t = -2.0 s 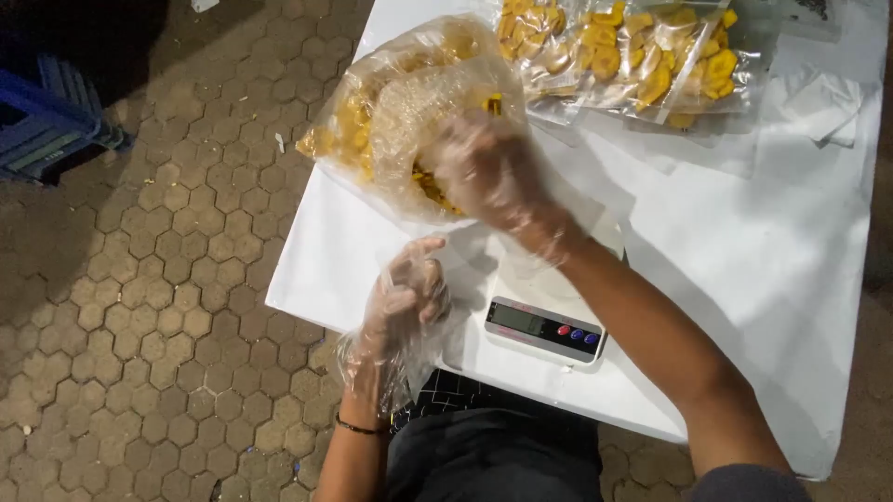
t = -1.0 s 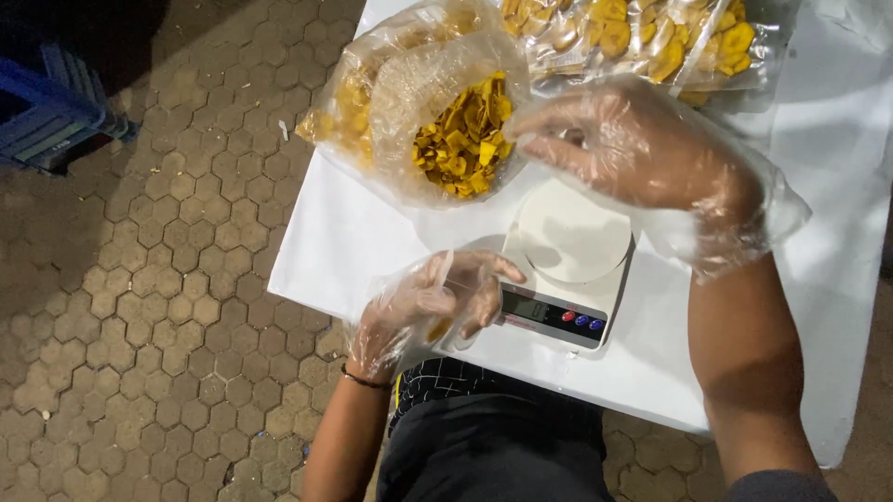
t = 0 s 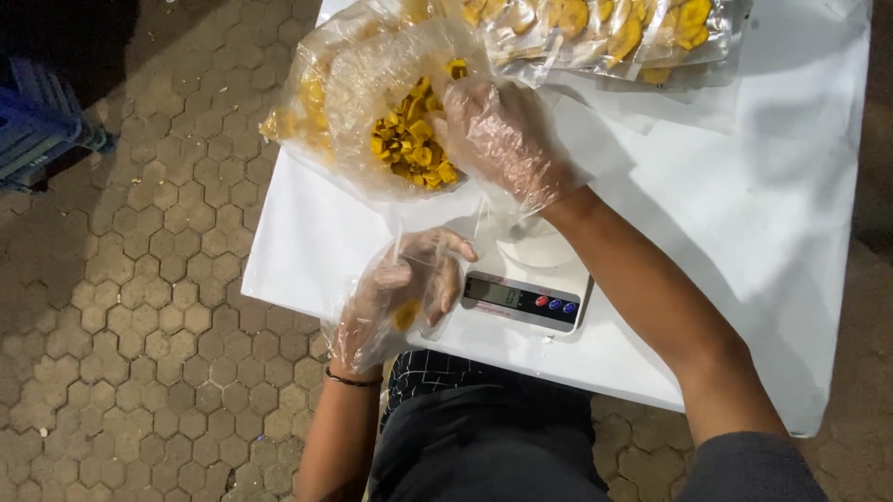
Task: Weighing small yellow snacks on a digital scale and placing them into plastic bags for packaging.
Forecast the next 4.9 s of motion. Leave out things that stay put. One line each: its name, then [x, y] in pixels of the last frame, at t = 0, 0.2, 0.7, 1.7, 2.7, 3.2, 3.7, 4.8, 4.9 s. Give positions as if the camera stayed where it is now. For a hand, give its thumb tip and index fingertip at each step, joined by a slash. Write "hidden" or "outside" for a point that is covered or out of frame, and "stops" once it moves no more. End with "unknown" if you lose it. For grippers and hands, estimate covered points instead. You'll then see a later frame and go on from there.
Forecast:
small clear plastic bag: [416, 279] [408, 273] [403, 277] [398, 278] [401, 281] [369, 329] [375, 302] [390, 307] [393, 306]
yellow banana chip: hidden hidden hidden hidden [431, 218] [403, 249] [401, 249] [401, 298] [405, 301]
left hand: [412, 274]/[470, 262] [408, 270]/[468, 257] [401, 269]/[464, 254] [396, 273]/[459, 258] [397, 281]/[459, 261] [315, 362]/[414, 330] [316, 324]/[424, 301] [371, 298]/[360, 205] [341, 340]/[346, 241]
right hand: [442, 107]/[438, 64] [447, 100]/[449, 98] [435, 83]/[413, 66] [403, 157]/[410, 105] [471, 115]/[441, 108] [435, 208]/[406, 201] [395, 219]/[374, 213] [425, 280]/[414, 293] [435, 256]/[416, 271]

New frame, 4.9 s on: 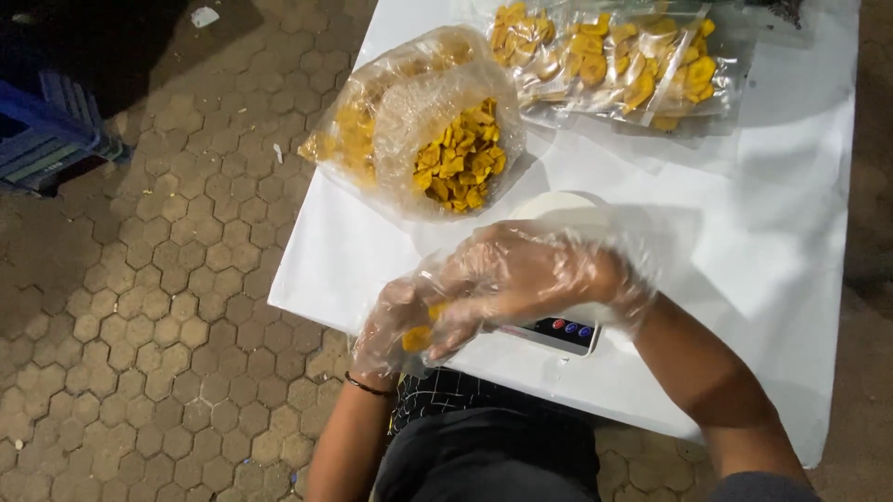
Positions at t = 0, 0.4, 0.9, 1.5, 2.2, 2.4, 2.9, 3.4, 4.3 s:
small clear plastic bag: [433, 312] [490, 175] [499, 166] [503, 199] [500, 212] [498, 212] [465, 251] [459, 261] [449, 258]
yellow banana chip: [438, 311] [503, 184] [510, 172] [497, 208] hidden hidden hidden hidden hidden
left hand: [385, 342]/[408, 246] [442, 197]/[474, 184] [470, 181]/[480, 172] [482, 200]/[493, 191] [473, 217]/[484, 209] [475, 221]/[488, 213] [465, 265]/[463, 273] [444, 277]/[463, 272] [451, 260]/[461, 268]
right hand: [469, 270]/[449, 283] [536, 185]/[524, 167] [536, 199]/[519, 140] [544, 247]/[495, 201] [545, 248]/[499, 193] [554, 259]/[505, 207] [507, 296]/[465, 254] [494, 321]/[453, 265] [495, 255]/[463, 261]

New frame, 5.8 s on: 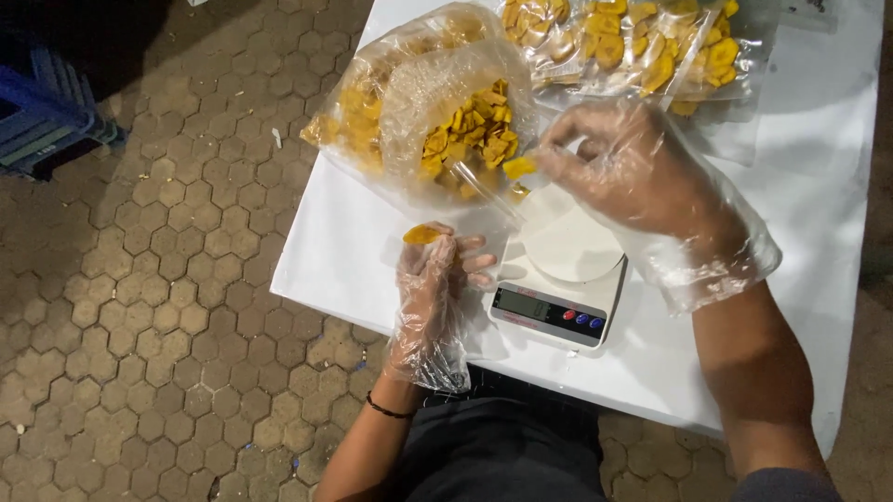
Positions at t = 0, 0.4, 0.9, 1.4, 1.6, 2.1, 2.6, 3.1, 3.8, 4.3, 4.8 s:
small clear plastic bag: [449, 227] [443, 230] [433, 231] [432, 232] [433, 229] [437, 229] [434, 227] [416, 235] [429, 234] [456, 234] [460, 246]
yellow banana chip: [519, 167] [461, 222] [423, 224] [424, 225] [426, 223] [433, 224] [428, 224] [410, 225] [423, 222] [458, 237] [465, 245]
small yellow chip piece: hidden [518, 194] [510, 204] [504, 211] [502, 214] hidden hidden hidden hidden hidden hidden
yellow banana chip: hidden hidden hidden hidden hidden hidden hidden hidden hidden [520, 201] [486, 251]
left hand: [446, 242]/[452, 232] [442, 238]/[447, 233] [426, 245]/[427, 234] [426, 246]/[427, 239] [429, 244]/[431, 236] [433, 243]/[436, 237] [429, 241]/[444, 240] [410, 247]/[423, 240] [420, 245]/[431, 228] [448, 258]/[450, 242] [454, 262]/[456, 251]
right hand: [539, 153]/[540, 156] [529, 162]/[532, 165] [484, 195]/[503, 195] [491, 191]/[507, 192] [484, 191]/[495, 191] [478, 229]/[472, 209] [474, 200]/[481, 177] [443, 184]/[463, 168] [482, 181]/[473, 169] [522, 202]/[532, 191] [504, 267]/[490, 240]

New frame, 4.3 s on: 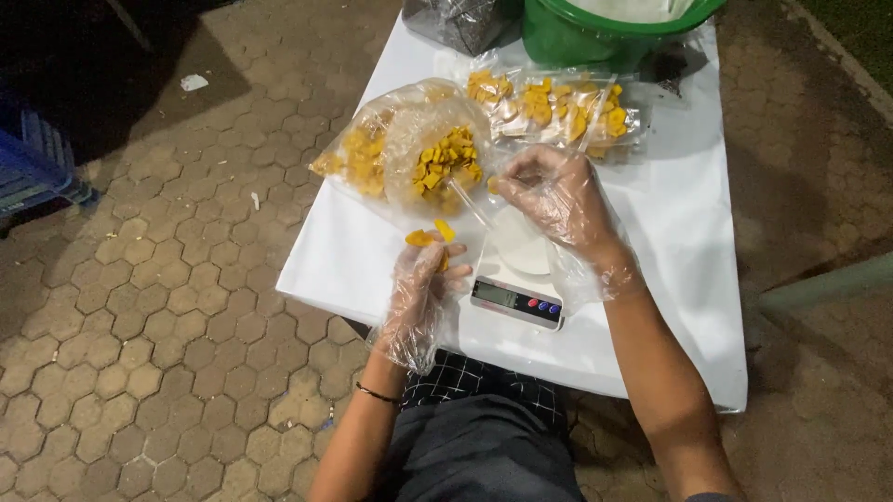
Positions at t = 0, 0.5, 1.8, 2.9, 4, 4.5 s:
small clear plastic bag: [444, 227] [448, 234] [459, 235] [464, 236] [430, 234] [430, 232]
yellow banana chip: [494, 184] [468, 237] hidden hidden hidden hidden
left hand: [438, 245]/[438, 237] [444, 245]/[444, 239] [463, 232]/[455, 229] [487, 236]/[473, 232] [444, 244]/[438, 231] [442, 243]/[436, 230]
right hand: [495, 185]/[502, 176] [486, 226]/[474, 213] [496, 233]/[476, 226] [503, 258]/[482, 233] [446, 142]/[453, 131] [490, 172]/[499, 167]

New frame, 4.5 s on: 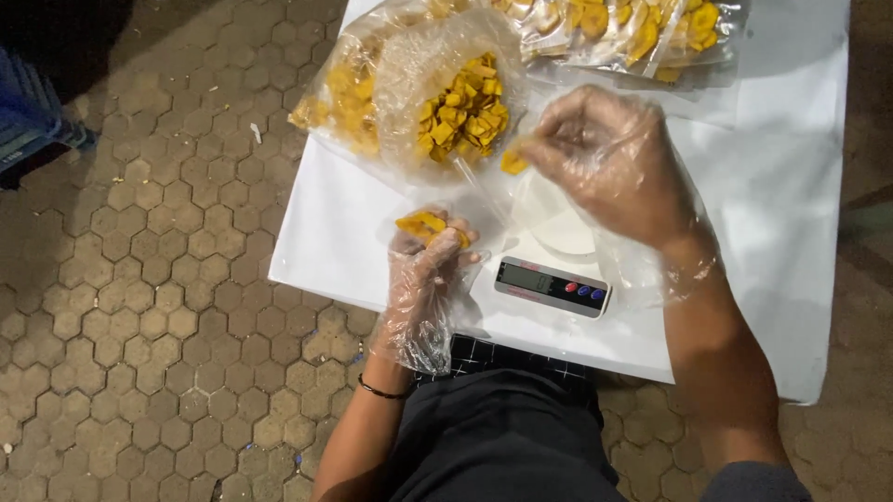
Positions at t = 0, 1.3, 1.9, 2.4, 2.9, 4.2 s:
small clear plastic bag: [441, 216] [449, 220] [442, 222] [376, 213] [385, 208] [406, 216]
yellow banana chip: [513, 160] [454, 214] hidden hidden hidden hidden
left hand: [457, 233]/[449, 211] [474, 226]/[460, 219] [457, 225]/[454, 221] [392, 225]/[380, 214] [397, 218]/[391, 204] [423, 224]/[411, 208]
right hand: [520, 147]/[534, 138] [485, 265]/[460, 217] [489, 235]/[471, 226] [461, 124]/[460, 119] [426, 102]/[425, 101] [465, 200]/[457, 177]

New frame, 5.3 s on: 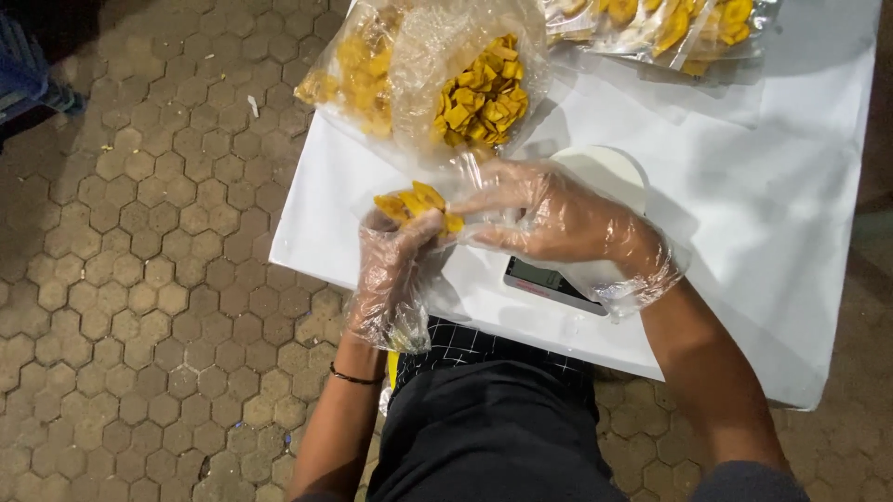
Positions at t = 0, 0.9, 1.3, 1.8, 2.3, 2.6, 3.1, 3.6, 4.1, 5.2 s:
small clear plastic bag: [426, 204] [410, 193] [411, 196] [414, 197] [413, 198] [383, 200] [391, 200] [408, 194] [423, 190] [426, 187]
yellow banana chip: hidden hidden hidden hidden hidden hidden hidden hidden [497, 128] [461, 130]
left hand: [445, 217]/[430, 208] [416, 203]/[408, 188] [420, 205]/[409, 192] [422, 207]/[401, 193] [426, 204]/[401, 195] [381, 206]/[359, 190] [395, 210]/[389, 193] [424, 219]/[417, 190] [425, 198]/[416, 183] [429, 197]/[427, 184]
right hand: [482, 238]/[456, 215] [480, 58]/[475, 44] [492, 121]/[499, 109] [466, 148]/[472, 149] [478, 199]/[467, 177] [554, 111]/[546, 102] [475, 121]/[492, 109] [511, 60]/[514, 69] [515, 119]/[515, 126] [480, 133]/[493, 135]

